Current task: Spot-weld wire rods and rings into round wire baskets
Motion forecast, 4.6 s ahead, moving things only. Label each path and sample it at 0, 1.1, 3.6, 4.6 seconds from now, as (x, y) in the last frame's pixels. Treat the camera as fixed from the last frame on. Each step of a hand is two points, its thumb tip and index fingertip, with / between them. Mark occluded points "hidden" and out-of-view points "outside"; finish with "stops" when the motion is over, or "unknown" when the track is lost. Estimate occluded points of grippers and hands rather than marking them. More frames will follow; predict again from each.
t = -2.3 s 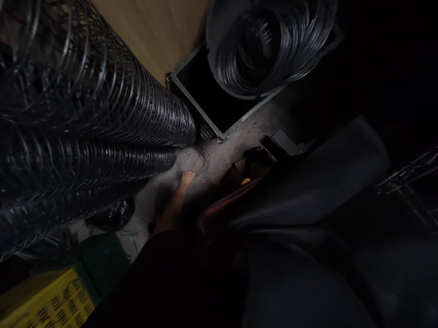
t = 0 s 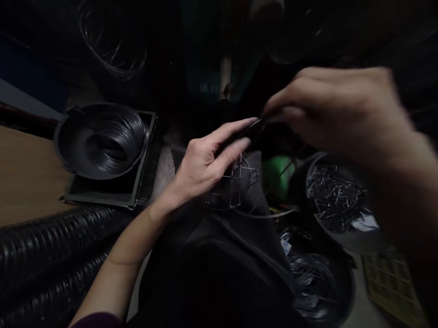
round wire basket: (234, 182) (224, 173) (218, 173) (220, 175)
thin wire ring: (250, 150) (224, 171) hidden hidden
left hand: (237, 135)/(240, 117) (195, 152)/(198, 145) (98, 148)/(97, 150) (201, 151)/(206, 146)
right hand: (287, 104)/(278, 102) (256, 160)/(250, 153) (253, 177)/(249, 175) (255, 179)/(252, 171)

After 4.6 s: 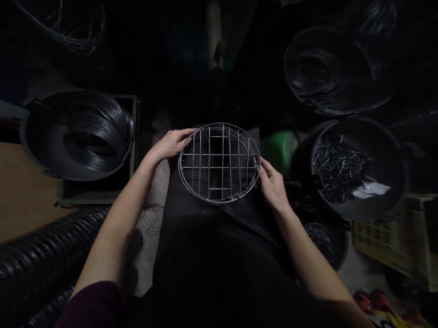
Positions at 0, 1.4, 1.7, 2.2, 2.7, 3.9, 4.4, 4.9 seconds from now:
round wire basket: (219, 163) (222, 168) (222, 164) (223, 161) (223, 159) (210, 159) (225, 153) (242, 145)
left hand: (194, 139)/(199, 132) (186, 135)/(191, 129) (194, 141)/(197, 130) (193, 136)/(198, 127) (201, 142)/(205, 131) (197, 137)/(199, 125) unknown
right hand: (257, 164)/(253, 154) (235, 196)/(248, 176) (258, 169)/(259, 156) (259, 169)/(261, 152) (255, 166)/(253, 151) (265, 182)/(269, 166) (321, 141)/(324, 142) (316, 139)/(318, 141)

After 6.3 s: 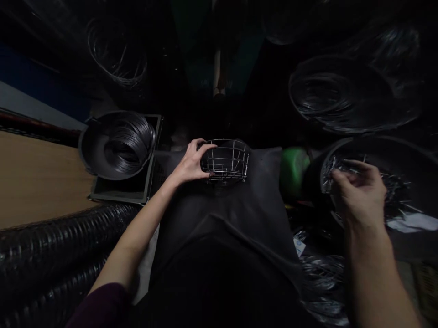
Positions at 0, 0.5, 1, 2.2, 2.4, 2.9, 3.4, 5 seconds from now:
round wire basket: (224, 161) (222, 145) (219, 127) (220, 112) (218, 113) (212, 103) (214, 100) (219, 113)
short wire rod: (346, 168) (228, 156) (215, 130) (212, 108) hidden hidden hidden hidden
short wire rod: hidden hidden hidden hidden hidden hidden (259, 162) (214, 103)
left hand: (213, 176)/(215, 148) (213, 161)/(216, 132) (207, 147)/(206, 115) (210, 127)/(208, 93) (211, 124)/(203, 83) (213, 108)/(198, 57) (194, 122)/(173, 88) (211, 122)/(206, 94)
right hand: (325, 170)/(335, 164) (229, 159)/(229, 158) (221, 142)/(214, 137) (224, 119)/(217, 114) (230, 114)/(227, 110) (230, 95)/(235, 96) (262, 163)/(255, 167) (226, 118)/(220, 112)

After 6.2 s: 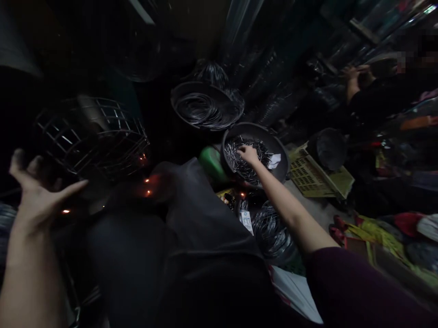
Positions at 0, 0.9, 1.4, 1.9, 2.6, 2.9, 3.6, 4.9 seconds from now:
round wire basket: hidden (86, 137) (103, 149) (113, 187) (119, 178) (114, 168) (107, 168) (86, 174)
short wire rod: hidden hidden hidden (186, 187) (116, 180) (107, 168) (100, 162) hidden
right hand: (236, 149)/(236, 147) (235, 150)/(235, 147) (230, 157)/(236, 162) (184, 186)/(188, 180) (134, 186)/(123, 183) (125, 175)/(118, 173) (122, 160)/(121, 158) (174, 194)/(170, 186)

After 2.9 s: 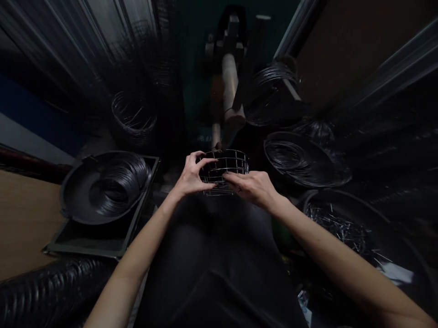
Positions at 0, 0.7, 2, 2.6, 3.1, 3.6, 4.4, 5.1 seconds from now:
round wire basket: (223, 171) (219, 169) (208, 167) (220, 172) (222, 168) (219, 170) (215, 154) (216, 148)
short wire rod: hidden hidden hidden (218, 174) (218, 164) (217, 161) hidden hidden
left hand: (215, 185)/(215, 161) (214, 176)/(212, 153) (199, 178)/(184, 149) (213, 184)/(212, 165) (215, 177)/(214, 158) (216, 171)/(211, 149) (216, 155)/(208, 130) (201, 172)/(192, 141)
right hand: (229, 180)/(222, 176) (232, 170)/(229, 167) (251, 215)/(246, 206) (225, 185)/(220, 180) (228, 176)/(222, 172) (228, 169)/(223, 163) (228, 149)/(228, 148) (308, 226)/(311, 227)

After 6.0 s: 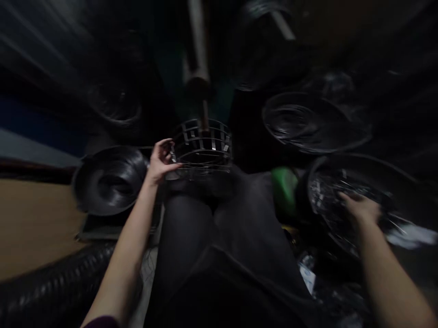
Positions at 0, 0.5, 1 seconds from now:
round wire basket: (201, 148) (206, 162) (207, 163)
short wire rod: (340, 194) (245, 188) (203, 165)
left hand: (181, 166)/(169, 142) (200, 179)/(194, 155) (201, 178)/(195, 154)
right hand: (336, 179)/(335, 192) (237, 193)/(241, 188) (211, 175)/(205, 168)

